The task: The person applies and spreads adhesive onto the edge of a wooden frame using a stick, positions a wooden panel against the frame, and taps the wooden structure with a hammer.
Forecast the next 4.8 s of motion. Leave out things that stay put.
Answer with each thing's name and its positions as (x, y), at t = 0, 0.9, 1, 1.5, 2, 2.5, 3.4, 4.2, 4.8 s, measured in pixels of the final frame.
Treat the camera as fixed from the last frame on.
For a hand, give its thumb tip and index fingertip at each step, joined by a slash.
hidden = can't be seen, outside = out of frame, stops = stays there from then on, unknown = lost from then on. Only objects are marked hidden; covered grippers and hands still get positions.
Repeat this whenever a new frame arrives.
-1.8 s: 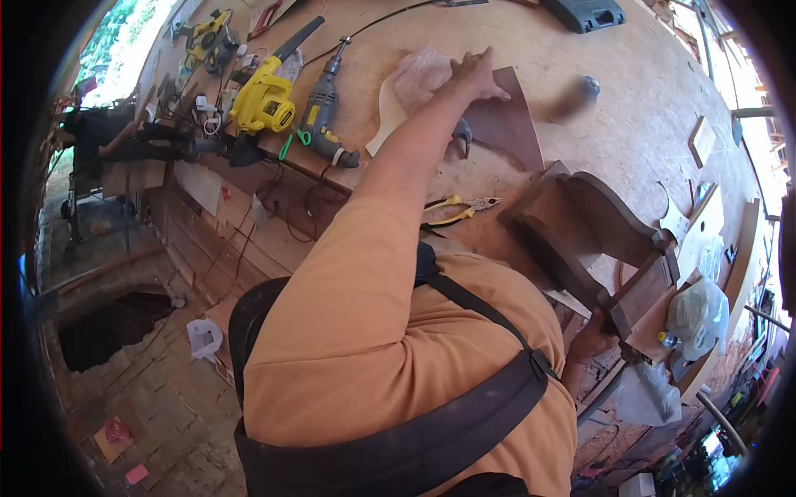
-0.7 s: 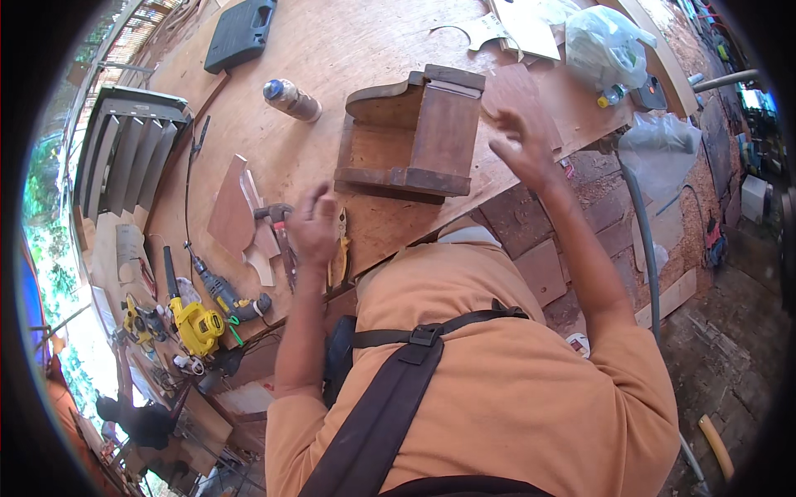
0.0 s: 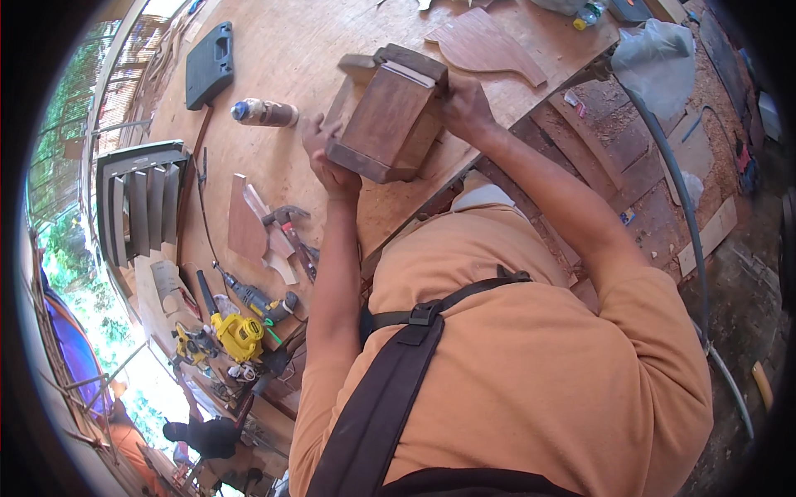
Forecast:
dark wooden frame: (388, 116) (354, 110) (351, 109) (346, 116) (348, 114) (376, 103) (376, 103) (341, 109) (345, 111)
left hand: (322, 151)/(339, 120) (400, 140)/(362, 78) (397, 139)/(366, 77) (385, 152)/(372, 89) (378, 171)/(378, 113) (359, 121)/(362, 66) (343, 110)/(342, 64) (371, 141)/(364, 98) (365, 165)/(375, 115)
right hand: (421, 102)/(420, 89) (411, 132)/(387, 48) (410, 132)/(390, 51) (396, 131)/(377, 52) (398, 133)/(384, 53) (407, 123)/(382, 55) (406, 125)/(383, 49) (393, 135)/(375, 54) (399, 131)/(381, 52)

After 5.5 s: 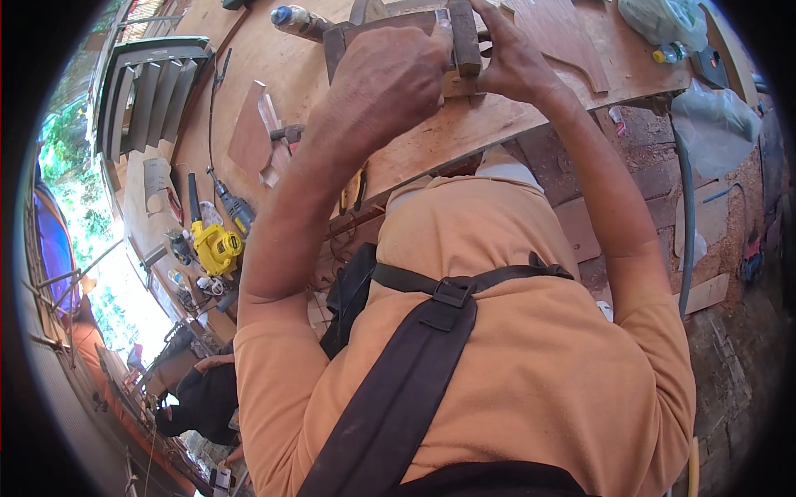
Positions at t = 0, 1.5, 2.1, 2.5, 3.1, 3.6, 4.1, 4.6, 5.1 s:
dark wooden frame: (404, 25) (409, 42) (393, 42) (406, 42) (403, 21) (415, 42) (417, 35) (418, 13) outside
left hand: (422, 69)/(421, 58) (400, 78)/(419, 31) (415, 75)/(429, 38) (412, 85)/(432, 46) (426, 64)/(441, 27) (412, 89)/(439, 59) (435, 86)/(453, 46) (404, 133)/(409, 106) (395, 152)/(383, 129)
right hand: (451, 80)/outside (450, 78)/(449, 3) (449, 73)/outside (460, 78)/(462, 1) (465, 75)/(435, 1) (469, 81)/(452, 47) (466, 79)/outside outside outside

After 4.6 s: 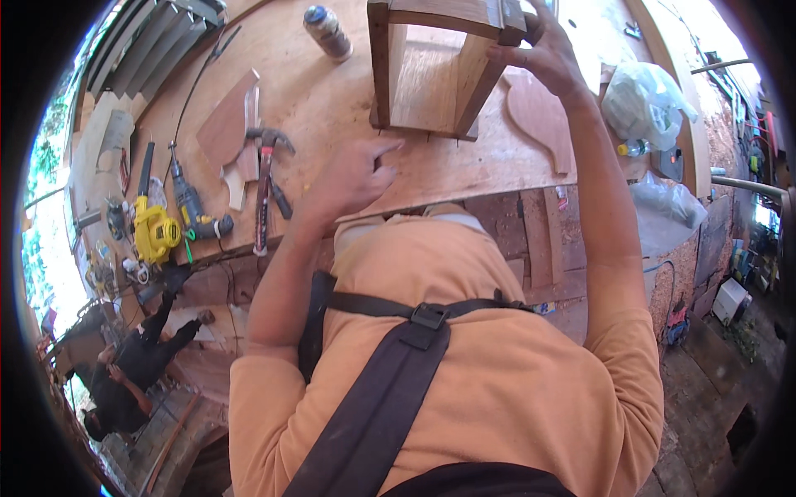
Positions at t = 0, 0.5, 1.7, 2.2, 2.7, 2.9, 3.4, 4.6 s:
dark wooden frame: (438, 62) (443, 38) (453, 52) (430, 99) (426, 95) stops
left hand: (390, 171)/(400, 147) (362, 185)/(356, 158) (409, 94)/(349, 55) (380, 149)/(342, 112) (302, 213)/(289, 210) (307, 233)/(304, 246) (294, 210)/(298, 215) (280, 225)/(282, 225)
right hand: (488, 54)/outside (499, 2)/outside (492, 57)/outside (491, 136)/(536, 54) (514, 185)/(533, 166) (519, 200)/(522, 205) (524, 155)/(520, 172) (553, 92)/(567, 98)

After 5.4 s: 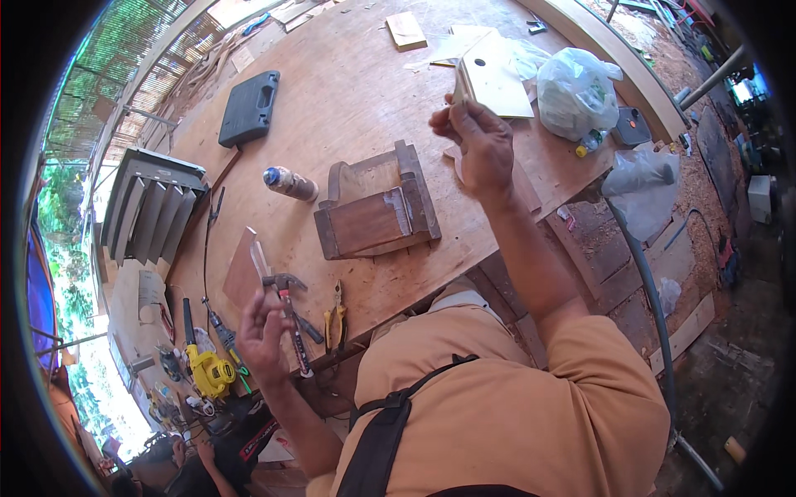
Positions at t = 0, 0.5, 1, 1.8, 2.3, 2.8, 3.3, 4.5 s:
dark wooden frame: (376, 209) (376, 209) (376, 209) (376, 209) (376, 209) (375, 216) (368, 231) (368, 231)
cut sandpaper sheet with white printed back: (461, 89) (273, 237) (292, 253) (301, 306) (291, 267) (289, 288) (308, 290) (320, 302)
left hand: (278, 313)/(259, 291) (273, 261)/(261, 252) (284, 289)/(272, 273) (305, 302)/(299, 274) (297, 280)/(321, 283) (297, 293)/(310, 293) (316, 294)/(327, 297) (303, 295)/(278, 292)
right hand: (458, 109)/(443, 103) (369, 355)/(345, 320) (318, 244)/(309, 222) (332, 232)/(326, 238) (437, 251)/(422, 156) (406, 254)/(403, 177) (390, 257)/(405, 171) (286, 179)/(281, 169)

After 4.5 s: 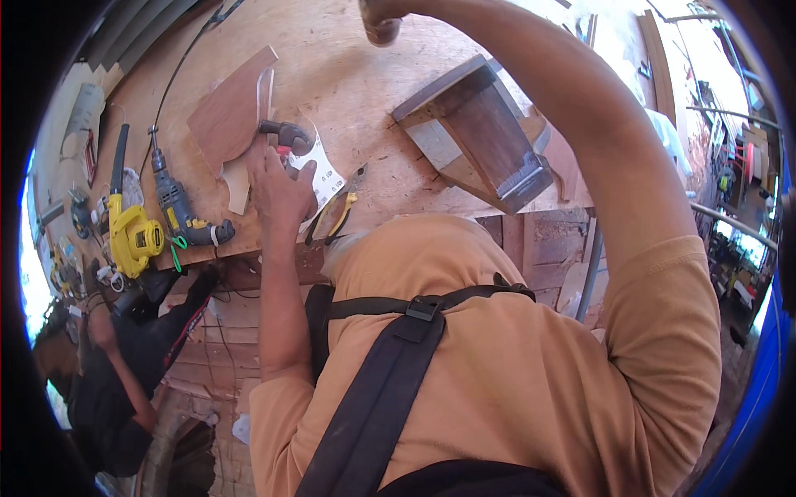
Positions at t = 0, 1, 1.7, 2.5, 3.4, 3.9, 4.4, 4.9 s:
glue bottle with blue cap: (381, 22) (556, 175) (543, 168) (579, 203) (558, 166) (555, 168) (547, 166) (545, 175)
left hand: (311, 160)/(273, 145) (577, 160)/(556, 76) (573, 113)/(565, 78) (630, 129)/(620, 72) (595, 116)/(590, 82) (598, 127)/(598, 88) (600, 129)/(598, 82) (598, 135)/(599, 96)
right hand: (387, 15)/(390, 1) (596, 152)/(577, 92) (581, 136)/(550, 69) (644, 157)/(596, 111) (600, 133)/(571, 77) (608, 156)/(593, 100) (607, 150)/(589, 100) (607, 154)/(585, 99)

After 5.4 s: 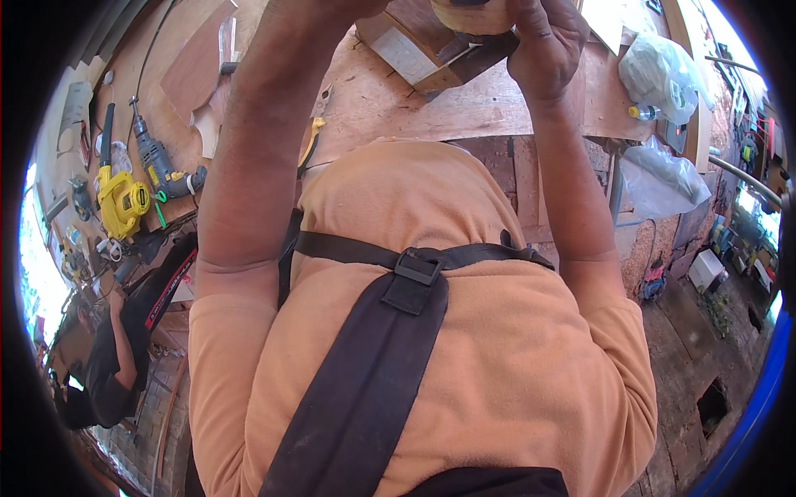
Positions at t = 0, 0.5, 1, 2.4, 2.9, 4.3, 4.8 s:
glue bottle with blue cap: (473, 14) (467, 17) (455, 20) outside (262, 13) (192, 41) hidden
cut sandpaper sheet with white printed back: (299, 98) (299, 98) (299, 98) (299, 98) (299, 98) (369, 103) (360, 89)
left hand: outside outside outside outside (241, 1)/outside (321, 77)/(323, 63) (294, 49)/(299, 43)
right hand: outside (561, 3)/outside outside (605, 32)/outside (610, 32)/outside (327, 57)/(334, 54) (307, 25)/(314, 15)

